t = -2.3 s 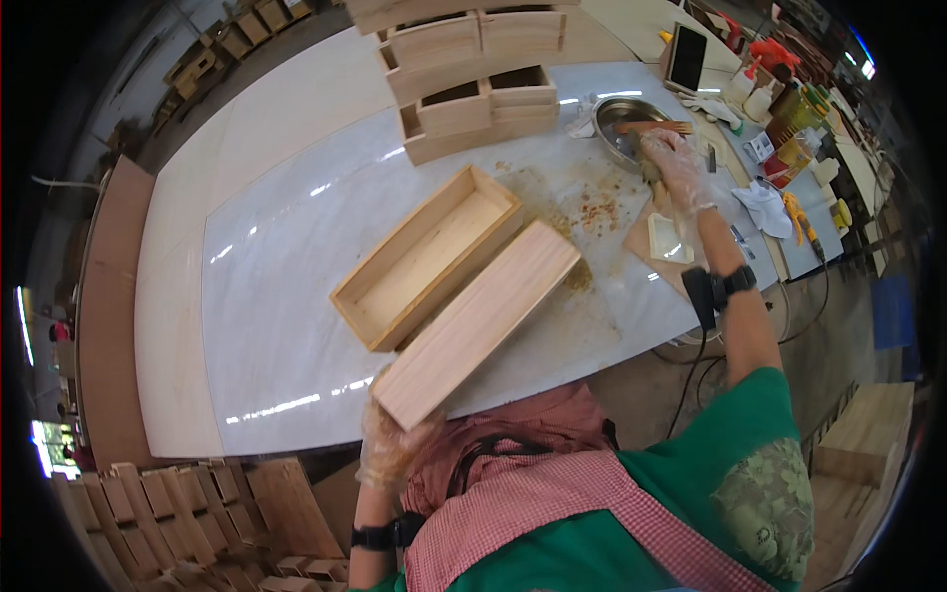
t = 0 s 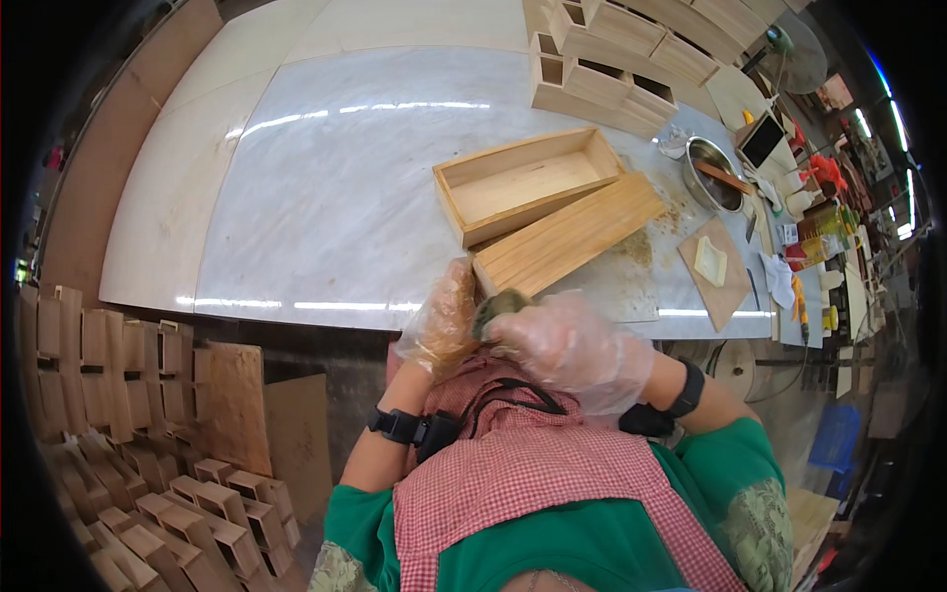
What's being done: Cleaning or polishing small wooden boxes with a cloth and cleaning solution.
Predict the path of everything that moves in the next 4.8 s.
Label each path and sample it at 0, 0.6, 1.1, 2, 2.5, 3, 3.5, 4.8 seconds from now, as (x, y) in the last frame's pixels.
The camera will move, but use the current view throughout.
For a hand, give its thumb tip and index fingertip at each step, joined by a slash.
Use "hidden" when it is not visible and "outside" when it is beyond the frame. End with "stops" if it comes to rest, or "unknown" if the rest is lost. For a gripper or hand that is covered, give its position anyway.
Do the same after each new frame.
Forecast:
long wooden box: (570, 237) (557, 241) (563, 230) (574, 214) (568, 206) (559, 209) (570, 189) (570, 194)
dark green wad of cloth: (500, 308) (586, 211) (538, 222) (656, 173) (626, 165) (614, 150) (563, 184) (681, 186)
left hand: (507, 308)/(483, 266) (508, 310)/(482, 267) (500, 306)/(476, 271) (582, 272)/(540, 147) (569, 255)/(539, 154) (568, 256)/(539, 155) (587, 263)/(551, 164) (578, 251)/(529, 158)
right hand: (511, 347)/(497, 329) (599, 227)/(597, 214) (548, 245)/(540, 233) (652, 209)/(649, 171) (629, 189)/(630, 157) (624, 174)/(622, 153) (601, 223)/(596, 182) (676, 214)/(676, 188)

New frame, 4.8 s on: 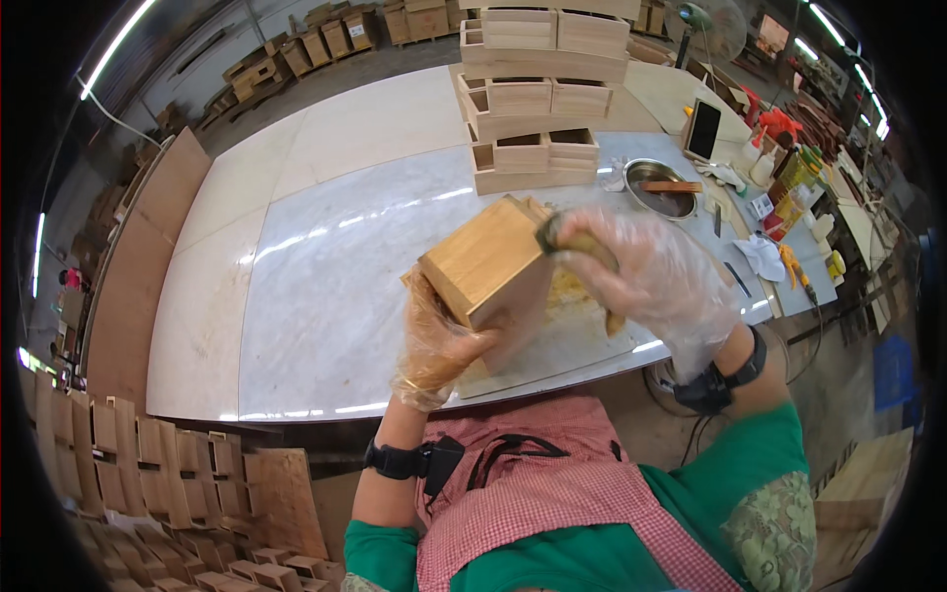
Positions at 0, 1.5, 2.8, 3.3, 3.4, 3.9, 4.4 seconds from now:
long wooden box: (491, 274) (510, 334) (522, 322) (516, 321) stops
dark green wad of cloth: (562, 237) (516, 306) (459, 307) (423, 345) (426, 370) (457, 372) (451, 376)
left hand: (506, 317)/(456, 255) (413, 346)/(438, 339) (418, 340)/(445, 331) (415, 336)/(446, 334) (413, 337)/(445, 334) (416, 334)/(455, 329) (409, 334)/(452, 327)
right hand: (563, 262)/(560, 240) (523, 336)/(520, 321) (470, 328)/(473, 320) (445, 370)/(433, 356) (439, 390)/(425, 375) (470, 395)/(461, 382) (462, 406)/(451, 392)

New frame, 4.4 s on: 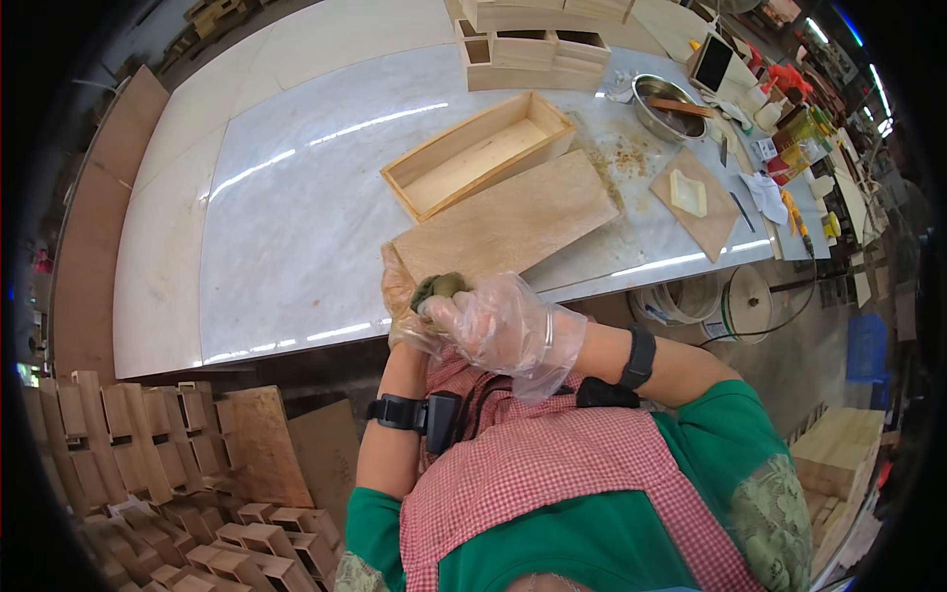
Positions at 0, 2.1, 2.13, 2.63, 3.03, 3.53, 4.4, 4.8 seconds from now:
long wooden box: (506, 229) (477, 242) (478, 242) (478, 239) (495, 260) (97, 424) hidden hidden
dark green wad of cloth: (438, 290) (573, 183) (568, 172) (613, 228) hidden hidden hidden hidden
left hand: (384, 244)/(433, 235) (388, 276)/(388, 260) (389, 274)/(390, 258) (391, 271)/(403, 262) (400, 206)/(418, 208) (286, 522)/(242, 504) unknown
right hand: (452, 326)/(440, 310) (569, 211)/(578, 194) (566, 196)/(576, 180) (609, 238)/(612, 218) (593, 226)/(591, 205) (530, 226)/(527, 214) unknown

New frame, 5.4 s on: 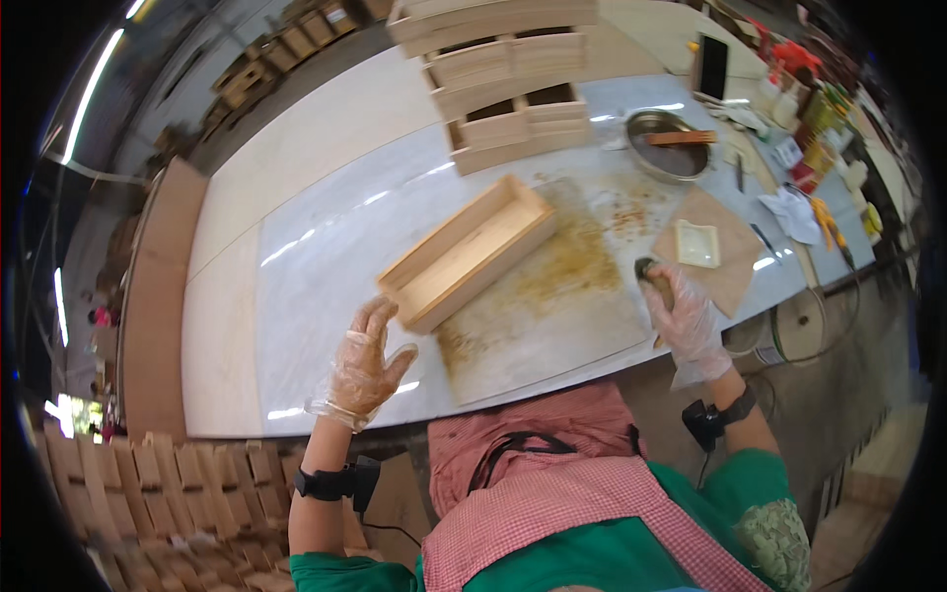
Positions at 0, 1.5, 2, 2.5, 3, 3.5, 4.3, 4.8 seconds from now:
long wooden box: (468, 253) (514, 279) (515, 280) (521, 276) (520, 279) (529, 265) (519, 277) (522, 264)
dark green wad of cloth: (650, 274) (476, 321) (500, 229) (578, 176) (502, 242) (444, 350) (486, 311) (445, 352)
left hand: (406, 352)/(391, 308) (505, 378)/(462, 333) (505, 373)/(465, 334) (508, 367)/(467, 334) (506, 361)/(466, 330) (499, 356)/(473, 334) (506, 364)/(464, 332) (500, 367)/(471, 334)
right hand: (648, 287)/(652, 267) (501, 317)/(493, 301) (519, 259)/(519, 254) (583, 199)/(587, 193) (506, 268)/(500, 256) (464, 365)/(450, 357) (506, 312)/(494, 305) (456, 369)/(450, 360)

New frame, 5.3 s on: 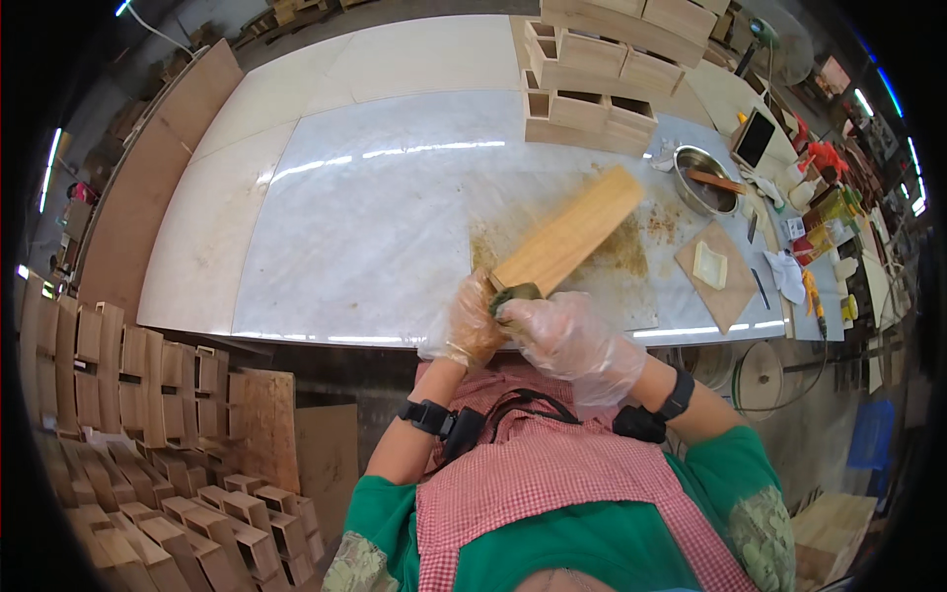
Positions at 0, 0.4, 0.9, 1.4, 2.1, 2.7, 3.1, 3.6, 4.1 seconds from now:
long wooden box: (568, 237) (512, 226) (544, 175) (544, 157) (547, 153) (553, 155) (559, 169) (566, 242) (534, 252)
dark green wad of cloth: (513, 297) (573, 212) (545, 123) (565, 82) (578, 98) (583, 79) (580, 140) (630, 202) (562, 214)
left hand: (528, 313)/(502, 273) (526, 273)/(484, 195) (580, 206)/(548, 139) (561, 180)/(527, 125) (557, 184)/(525, 127) (563, 189)/(531, 132) (566, 237)/(529, 183) (544, 282)/(524, 220) (487, 322)/(461, 267)
right hand: (519, 326)/(512, 308) (570, 258)/(575, 230) (565, 144)/(559, 118) (551, 103)/(553, 84) (583, 99)/(586, 87) (577, 96)/(577, 81) (591, 176)/(590, 144) (625, 207)/(632, 200) (553, 239)/(554, 236)

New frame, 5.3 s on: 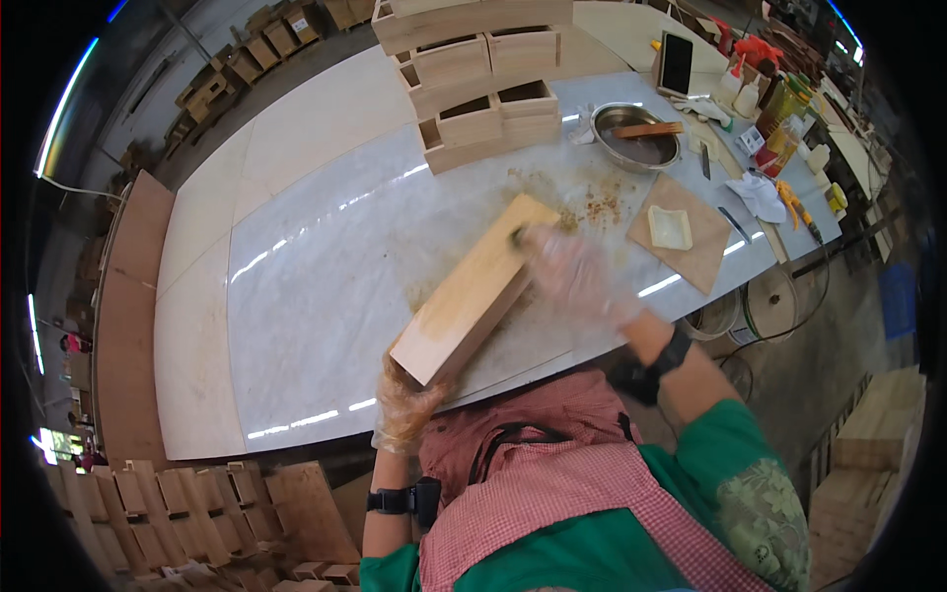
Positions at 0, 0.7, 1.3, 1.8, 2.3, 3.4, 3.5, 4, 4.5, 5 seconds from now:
long wooden box: (473, 292) (491, 266) (476, 246) (475, 274) (480, 281) (442, 220) (464, 190) (465, 181) (472, 178) (469, 172)
dark green wad of cloth: (522, 237) (417, 358) (397, 332) (422, 361) (534, 181) (401, 163) (458, 103) (416, 177) (440, 159) (439, 163)
left hand: (452, 376)/(413, 337) (462, 366)/(431, 336) (462, 353)/(425, 322) (464, 362)/(431, 329) (474, 360)/(431, 328) (490, 224)/(423, 165) (490, 215)/(429, 160) (499, 210)/(448, 153) stops
right hand: (537, 256)/(539, 242) (436, 365)/(419, 358) (409, 343)/(402, 326) (436, 364)/(432, 354) (531, 196)/(543, 184) (420, 179)/(411, 159) (456, 144)/(447, 127) (425, 183)/(418, 156) (457, 160)/(450, 139) (472, 174)/(463, 147)

